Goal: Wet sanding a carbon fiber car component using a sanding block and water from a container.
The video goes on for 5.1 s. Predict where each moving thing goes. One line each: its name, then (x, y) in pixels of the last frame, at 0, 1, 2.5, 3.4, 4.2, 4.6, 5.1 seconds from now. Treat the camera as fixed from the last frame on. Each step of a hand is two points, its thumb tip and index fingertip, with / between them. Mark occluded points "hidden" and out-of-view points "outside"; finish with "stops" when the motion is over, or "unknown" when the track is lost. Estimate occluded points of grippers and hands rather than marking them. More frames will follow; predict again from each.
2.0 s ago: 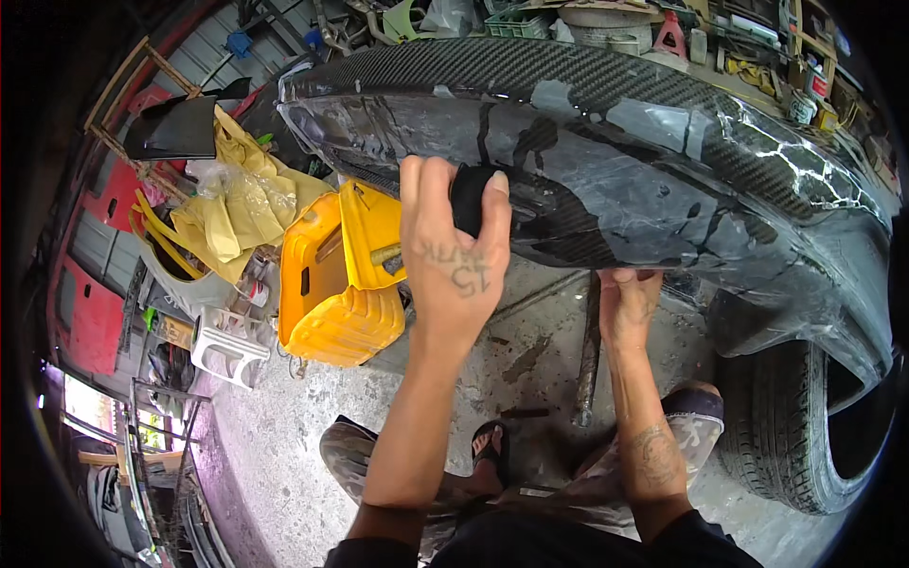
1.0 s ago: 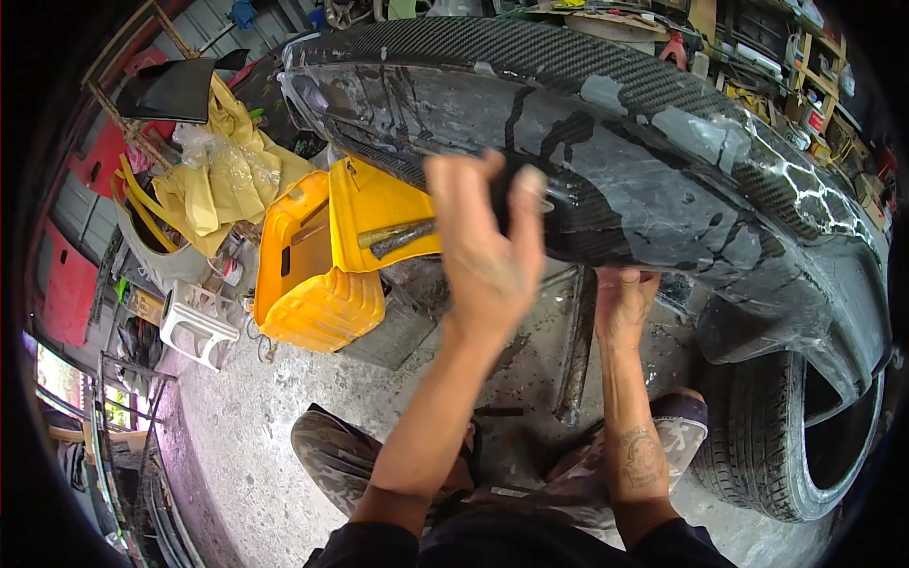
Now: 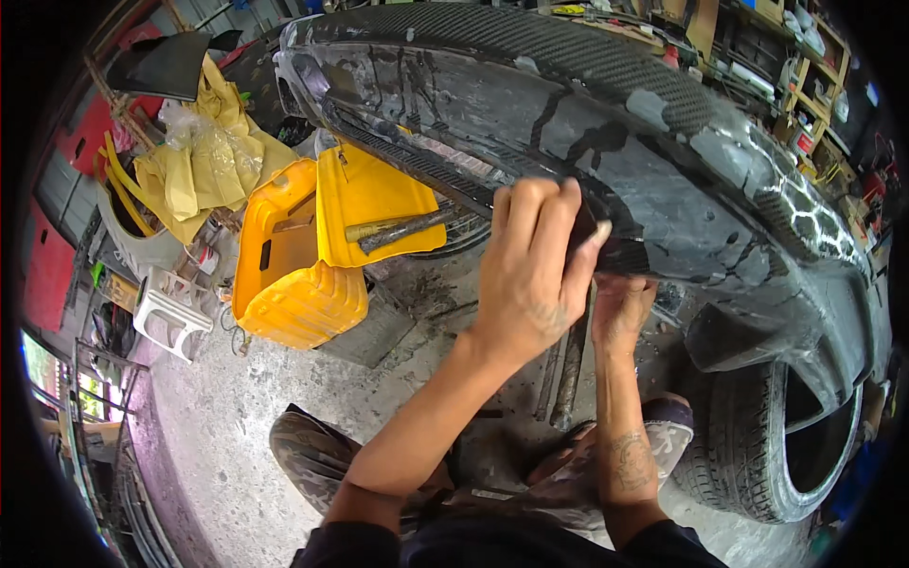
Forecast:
black sanding block wrapped in sandpaper: (579, 227) (287, 216) (500, 251) (503, 251) (462, 219) (483, 243) (473, 241)
left hand: (590, 213)/(561, 184) (301, 210)/(294, 199) (527, 235)/(505, 213) (536, 234)/(511, 216) (486, 214)/(452, 200) (499, 217)/(472, 207) (494, 214)/(468, 202)
right hand: (633, 277)/(643, 238) (651, 284)/(646, 250) (626, 280)/(634, 242) (627, 287)/(631, 243) (624, 288)/(634, 249) (621, 290)/(629, 253) (621, 287)/(627, 253)

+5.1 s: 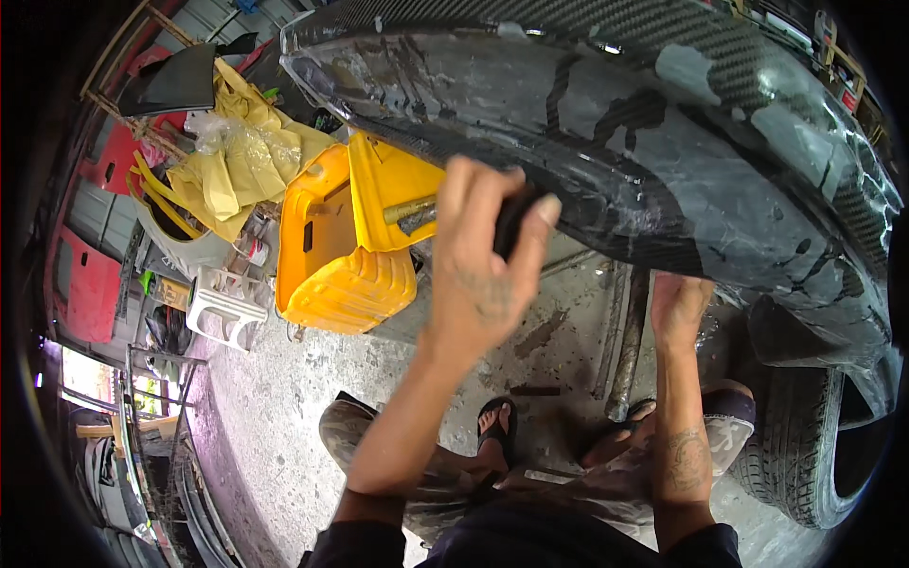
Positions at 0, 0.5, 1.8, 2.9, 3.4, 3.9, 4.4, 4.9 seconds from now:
black sanding block wrapped in sandpaper: (513, 220) (503, 210) (493, 194) (489, 201) (485, 194) (488, 195) (502, 210) (516, 222)
left hand: (533, 187)/(503, 175) (533, 187)/(507, 166) (518, 181)/(497, 165) (507, 202)/(501, 171) (505, 207)/(498, 164) (517, 214)/(507, 170) (526, 217)/(510, 180) (524, 214)/(504, 181)
right hand: (684, 261)/(689, 222) (684, 264)/(686, 222) (659, 267)/(670, 240) (660, 268)/(672, 239) (662, 263)/(675, 233) (670, 265)/(675, 230) (675, 266)/(681, 229) (679, 265)/(682, 227)

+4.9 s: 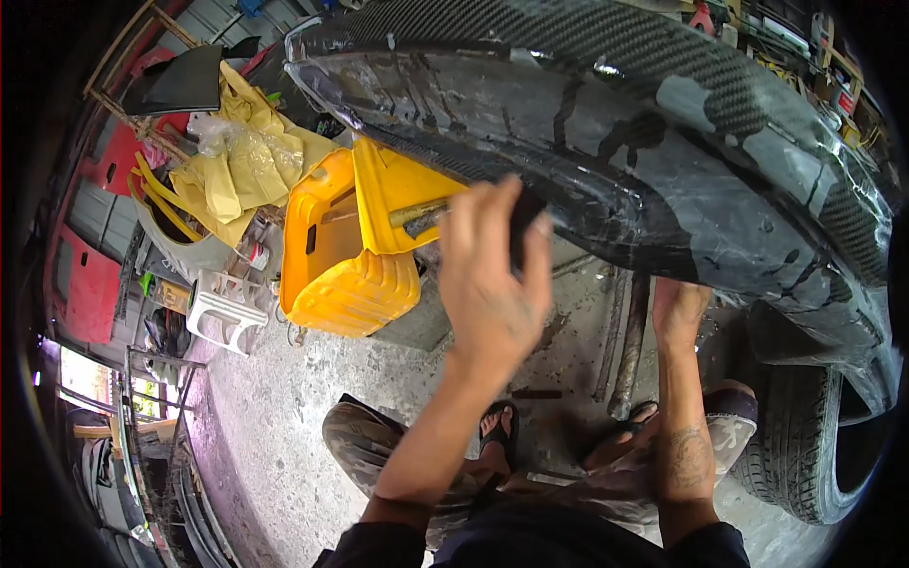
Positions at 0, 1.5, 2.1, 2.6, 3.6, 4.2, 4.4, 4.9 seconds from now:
black sanding block wrapped in sandpaper: (525, 223) (544, 237) (332, 200) (373, 204) (552, 232) (506, 208) (527, 227) (517, 210)
left hand: (533, 215)/(514, 183) (550, 218)/(530, 178) (350, 191)/(341, 190) (335, 238)/(335, 235) (533, 229)/(530, 189) (512, 216)/(510, 175) (527, 219)/(524, 181) (516, 232)/(525, 178)
right hand: (681, 266)/(683, 229) (678, 264)/(685, 227) (695, 270)/(696, 236) (701, 276)/(687, 242) (684, 277)/(681, 249) (682, 271)/(684, 236) (678, 271)/(685, 236) (673, 272)/(682, 235)

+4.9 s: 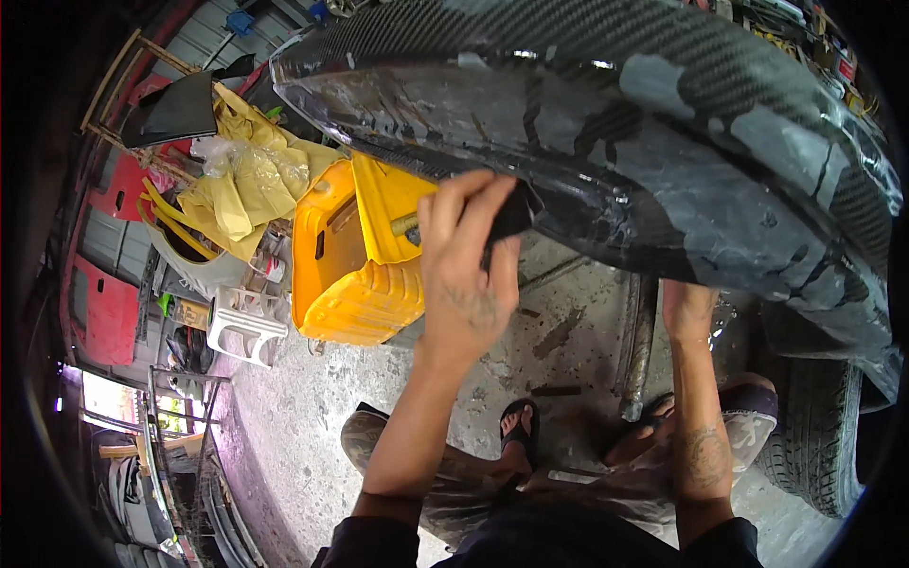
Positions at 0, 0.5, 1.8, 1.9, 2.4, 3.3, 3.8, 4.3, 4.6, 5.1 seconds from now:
black sanding block wrapped in sandpaper: (511, 213) (515, 213) (502, 215) (527, 244) (531, 295) (334, 240) (341, 236) (548, 345) (551, 359) (542, 343)
left hand: (513, 235)/(516, 180) (518, 237)/(514, 180) (539, 203)/(508, 202) (547, 217)/(514, 217) (549, 277)/(521, 265) (347, 239)/(337, 235) (343, 240)/(344, 235) (546, 351)/(537, 338) (554, 361)/(547, 353) (540, 344)/(539, 331)
right hand: (684, 263)/(693, 223) (681, 260)/(687, 224) (668, 263)/(674, 225) (666, 264)/(672, 227) (684, 257)/(693, 218) (719, 266)/(706, 226) (705, 258)/(705, 217) (708, 248)/(708, 219) (724, 252)/(725, 219) (615, 364)/(631, 320)

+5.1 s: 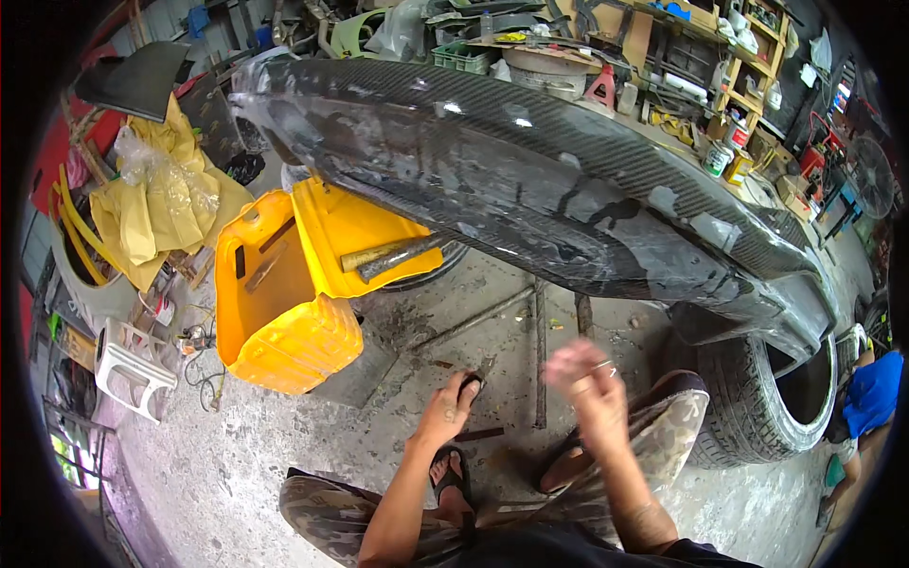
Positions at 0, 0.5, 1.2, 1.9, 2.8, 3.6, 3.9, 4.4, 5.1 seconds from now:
black sanding block wrapped in sandpaper: (470, 383) (412, 379) (396, 370) (422, 373) (424, 385) (416, 381) (428, 382) (415, 378) (466, 397)
left hand: (471, 384)/(464, 374) (390, 346)/(405, 352) (395, 373)/(388, 372) (403, 358)/(409, 357) (408, 372)/(420, 365) (395, 364)/(415, 358) (409, 363)/(428, 360) (403, 359)/(420, 355) (464, 303)/(439, 230)
right hand: (566, 375)/(569, 341) (422, 381)/(438, 366) (317, 317)/(317, 312) (417, 369)/(420, 357) (435, 347)/(443, 356) (424, 343)/(423, 328) (478, 228)/(489, 114) (477, 347)/(468, 271) (462, 384)/(461, 375)

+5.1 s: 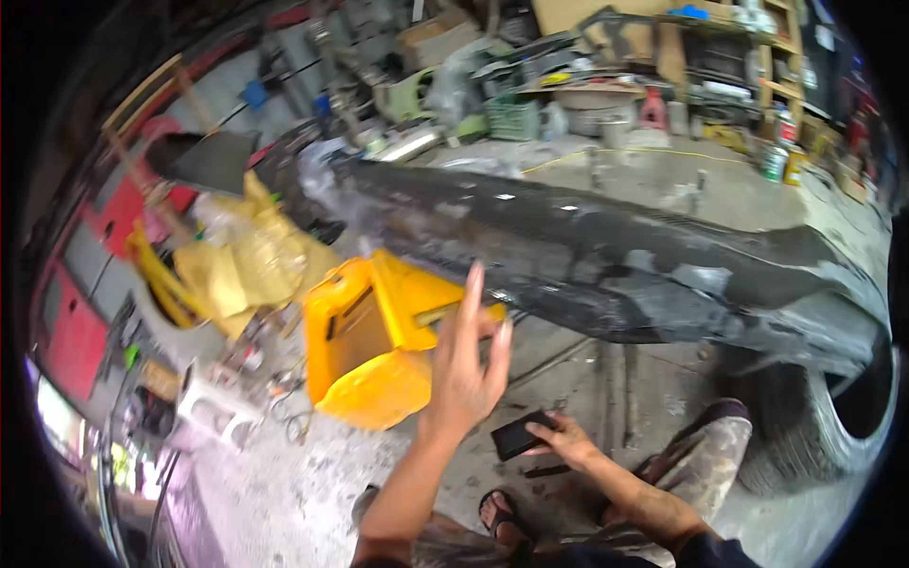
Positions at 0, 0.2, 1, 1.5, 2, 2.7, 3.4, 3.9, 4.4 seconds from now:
black sanding block wrapped in sandpaper: (521, 436) (505, 443) (509, 424) (497, 440) (497, 443) (510, 442) (493, 428) (492, 435) (491, 437)
left hand: (498, 354)/(469, 298) (488, 275)/(462, 184) (516, 433)/(505, 405) (476, 423)/(498, 415) (471, 420)/(494, 410) (481, 422)/(508, 415) (494, 425)/(500, 411) (472, 421)/(498, 415) (478, 425)/(497, 425)
right hand: (516, 424)/(519, 417) (515, 428)/(514, 425) (521, 422)/(518, 424) (513, 442)/(516, 442) (512, 446)/(517, 447) (529, 422)/(532, 422) (523, 423)/(527, 418) (517, 431)/(513, 419) (516, 432)/(510, 418)

